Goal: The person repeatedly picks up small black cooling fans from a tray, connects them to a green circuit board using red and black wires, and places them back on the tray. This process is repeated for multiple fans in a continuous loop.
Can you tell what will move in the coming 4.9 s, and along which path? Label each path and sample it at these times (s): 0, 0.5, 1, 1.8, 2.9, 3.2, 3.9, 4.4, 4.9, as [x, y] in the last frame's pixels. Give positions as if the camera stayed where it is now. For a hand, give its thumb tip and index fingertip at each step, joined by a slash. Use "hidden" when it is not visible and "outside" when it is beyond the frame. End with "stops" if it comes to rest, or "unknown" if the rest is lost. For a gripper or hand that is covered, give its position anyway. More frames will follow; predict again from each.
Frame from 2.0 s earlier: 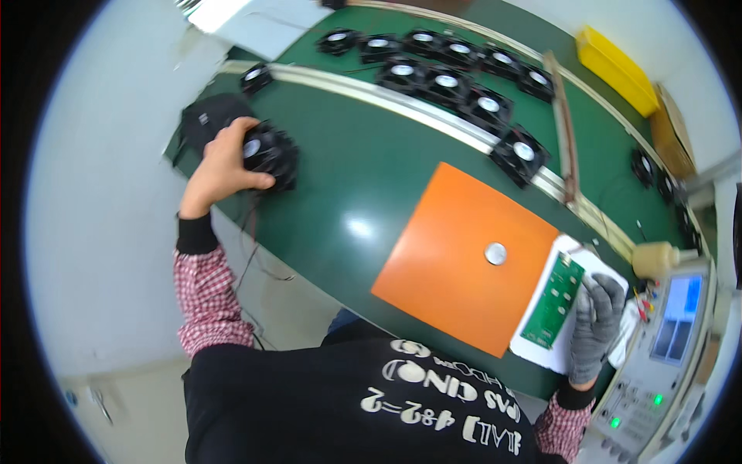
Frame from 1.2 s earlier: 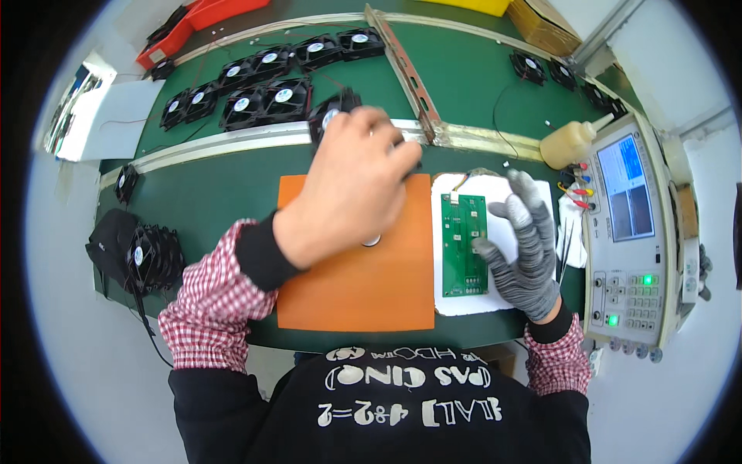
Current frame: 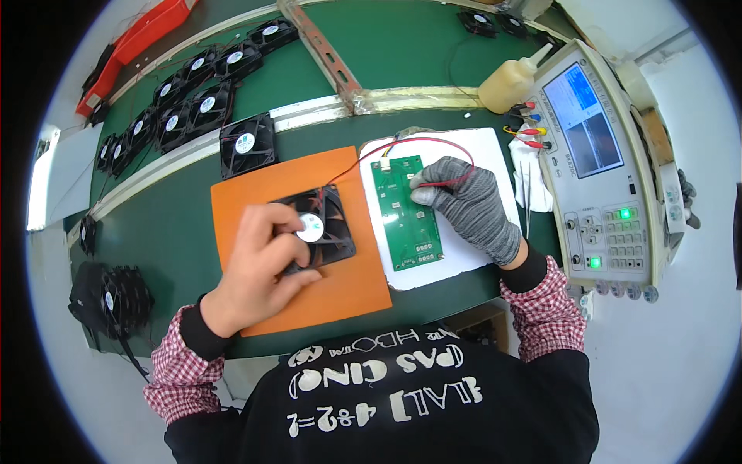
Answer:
black cooling fan: [311, 227] [322, 235] [232, 324] outside stops
black cooling fan: [247, 145] [247, 145] [247, 145] [211, 141] [317, 227] [319, 246] [397, 67] outside outside
black cooling fan: [211, 107] [211, 107] [211, 107] [211, 107] [211, 107] [211, 107] [211, 107] [259, 106] [343, 115]
left hand: [310, 277]/[288, 259] [330, 269]/[322, 195] [206, 287]/[193, 244] [232, 144]/[213, 114] [335, 271]/[332, 183] [321, 284]/[306, 230] [334, 141]/[341, 46] [284, 131]/[282, 78] [306, 155]/[307, 144]
right hand: [419, 198]/[417, 186] [418, 204]/[427, 194] [413, 202]/[417, 192] [423, 190]/[432, 164] [419, 202]/[423, 190] [414, 206]/[420, 194] [425, 198]/[428, 190] [430, 186]/[438, 151] [428, 186]/[437, 148]

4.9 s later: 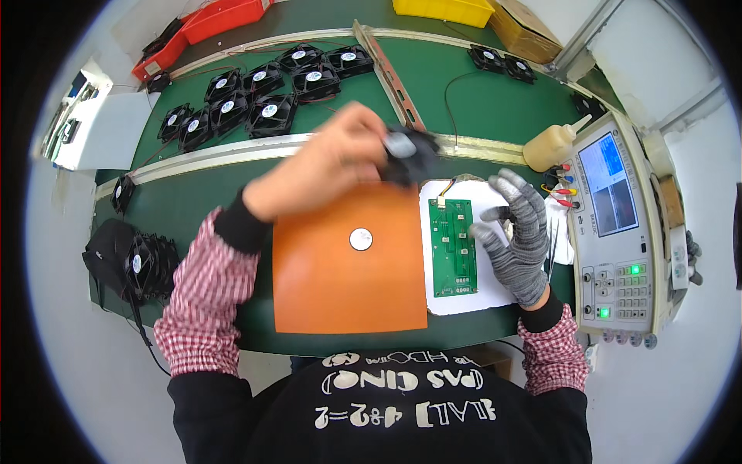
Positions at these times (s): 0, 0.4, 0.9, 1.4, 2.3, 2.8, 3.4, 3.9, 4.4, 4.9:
black cooling fan: [401, 151] [313, 168] [371, 236] [373, 251] [525, 77] stops
black cooling fan: [271, 115] [271, 115] [271, 115] [271, 115] [367, 220] [428, 285] [377, 247] [416, 297] [459, 317] [485, 69]
black cooling fan: hidden hidden hidden hidden hidden [310, 102] [310, 102] [310, 102] [310, 102] [367, 119]
left hand: [370, 181]/[374, 172] [276, 202]/[283, 194] [357, 257]/[359, 200] [373, 275]/[383, 221] [377, 114]/[358, 73] [342, 288]/[357, 289] [354, 285]/[359, 249] [377, 325]/[382, 264] [405, 318]/[419, 249] [350, 160]/[347, 157]
right hand: [471, 226]/[485, 195] [489, 235]/[481, 225] [461, 234]/[460, 222] [458, 243]/[442, 225] [471, 221]/[474, 211] [453, 268]/[442, 239] [461, 234]/[459, 223] [459, 240]/[452, 229] [457, 243]/[455, 234] [478, 225]/[498, 189]

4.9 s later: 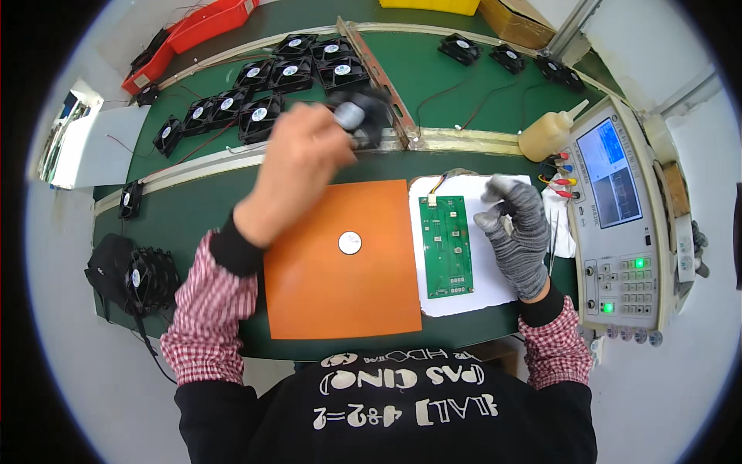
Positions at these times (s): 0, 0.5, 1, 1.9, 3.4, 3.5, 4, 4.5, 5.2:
black cooling fan: [354, 117] [268, 157] [352, 236] [431, 257] [478, 47] stops
black cooling fan: [261, 117] [261, 117] [261, 117] [261, 117] [365, 249] [363, 250] [357, 379] [548, 73] [548, 73]
black cooling fan: [343, 74] [343, 74] [343, 74] [343, 74] [343, 74] [343, 74] [343, 74] [321, 108] [288, 171]
left hand: [339, 160]/[336, 157] [263, 212]/[267, 203] [358, 272]/[349, 196] [416, 254]/[427, 171] [368, 278]/[361, 202] [369, 283]/[366, 204] [284, 353]/[327, 302] [361, 89]/[362, 62] [268, 238]/[271, 233]
right hand: [474, 221]/[493, 182] [486, 221]/[477, 211] [452, 240]/[455, 228] [453, 239]/[456, 231] [453, 240]/[457, 228] [451, 241]/[456, 230] [447, 239]/[453, 231] [461, 225]/[466, 212] [471, 238]/[463, 223]

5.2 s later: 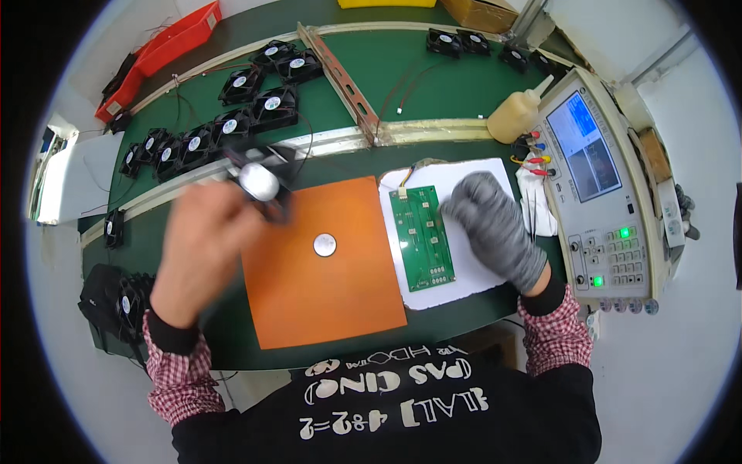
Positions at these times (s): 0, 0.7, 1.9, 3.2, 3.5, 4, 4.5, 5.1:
black cooling fan: [260, 181] [340, 249] [321, 431] [478, 50] stops
black cooling fan: [275, 107] [275, 107] [275, 107] [326, 246] [337, 250] [326, 392] [275, 377] [451, 47]
black cooling fan: [232, 129] [232, 129] [232, 129] [232, 129] [232, 129] [232, 129] [232, 129] [320, 112]
left hand: [246, 248]/[248, 243] [308, 257]/[307, 229] [276, 353]/[207, 331] [330, 271]/[330, 240] [345, 289]/[345, 213] [307, 393]/[308, 343] [298, 344]/[233, 303] [331, 147]/[334, 92]
right hand: [448, 228]/[437, 214] [430, 226]/[433, 216] [423, 233]/[433, 224] [429, 222]/[429, 212] [429, 229]/[433, 217] [428, 231]/[432, 223] [425, 232]/[430, 223] [440, 212]/[451, 188]

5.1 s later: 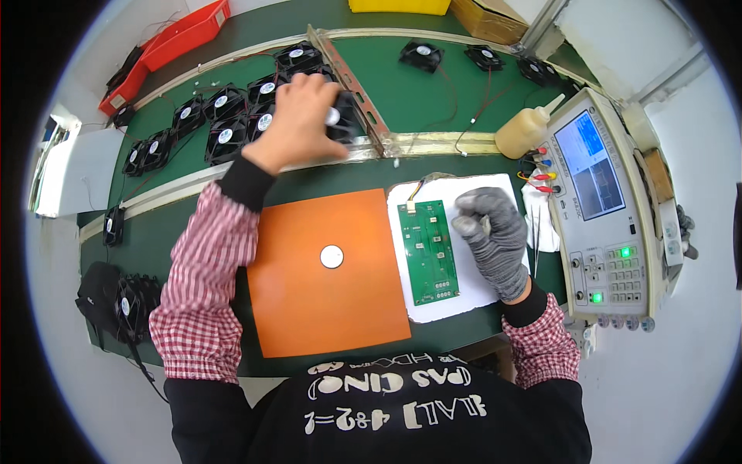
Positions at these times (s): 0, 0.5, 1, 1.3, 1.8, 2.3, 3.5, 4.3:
black cooling fan: [330, 117] [228, 185] [334, 266] [344, 278] [310, 401] [483, 58] stops
black cooling fan: [265, 123] [265, 123] [265, 123] [265, 123] [265, 123] hidden [340, 261] [254, 389]
left hand: [339, 153]/[345, 98] [237, 222]/[269, 188] [327, 292]/[331, 212] [339, 300]/[342, 239] [280, 360]/[289, 326] [337, 130]/[322, 94] [348, 302]/[344, 229] [243, 385]/[319, 375]
right hand: [448, 225]/[460, 203] [448, 230]/[440, 220] [433, 245]/[439, 231] [434, 245]/[443, 233] [428, 246]/[435, 232] [441, 227]/[449, 221] [429, 248]/[438, 233] [429, 244]/[445, 239]

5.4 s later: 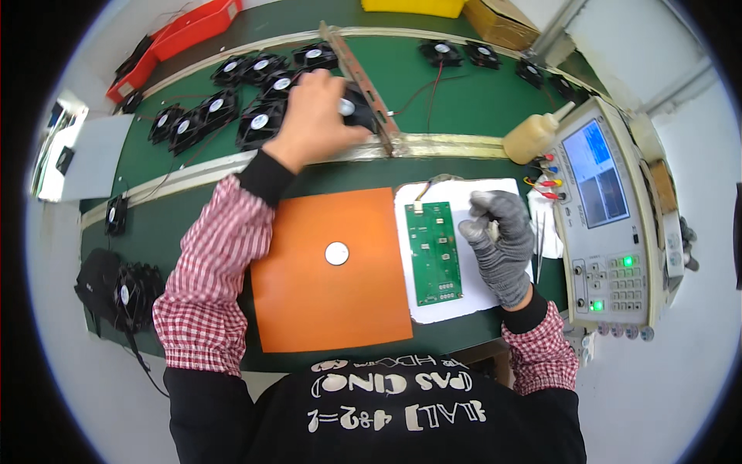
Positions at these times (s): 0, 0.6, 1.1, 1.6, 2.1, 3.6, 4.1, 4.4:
black cooling fan: [347, 108] [245, 195] [350, 269] [282, 403] [498, 65] stops
black cooling fan: [261, 123] [261, 123] [261, 123] [261, 123] hidden [358, 280] [479, 431] [386, 412]
left hand: [360, 136]/[350, 89] [277, 214]/[234, 150] [354, 294]/[358, 228] [302, 394]/[324, 346] [376, 118]/[355, 74] [352, 308]/[352, 244] [247, 388]/[311, 385] [274, 350]/[261, 296]
right hand: [458, 227]/[476, 194] [450, 237]/[449, 224] [434, 248]/[444, 239] [433, 247]/[443, 237] [448, 230]/[454, 220] [438, 245]/[443, 237] stops

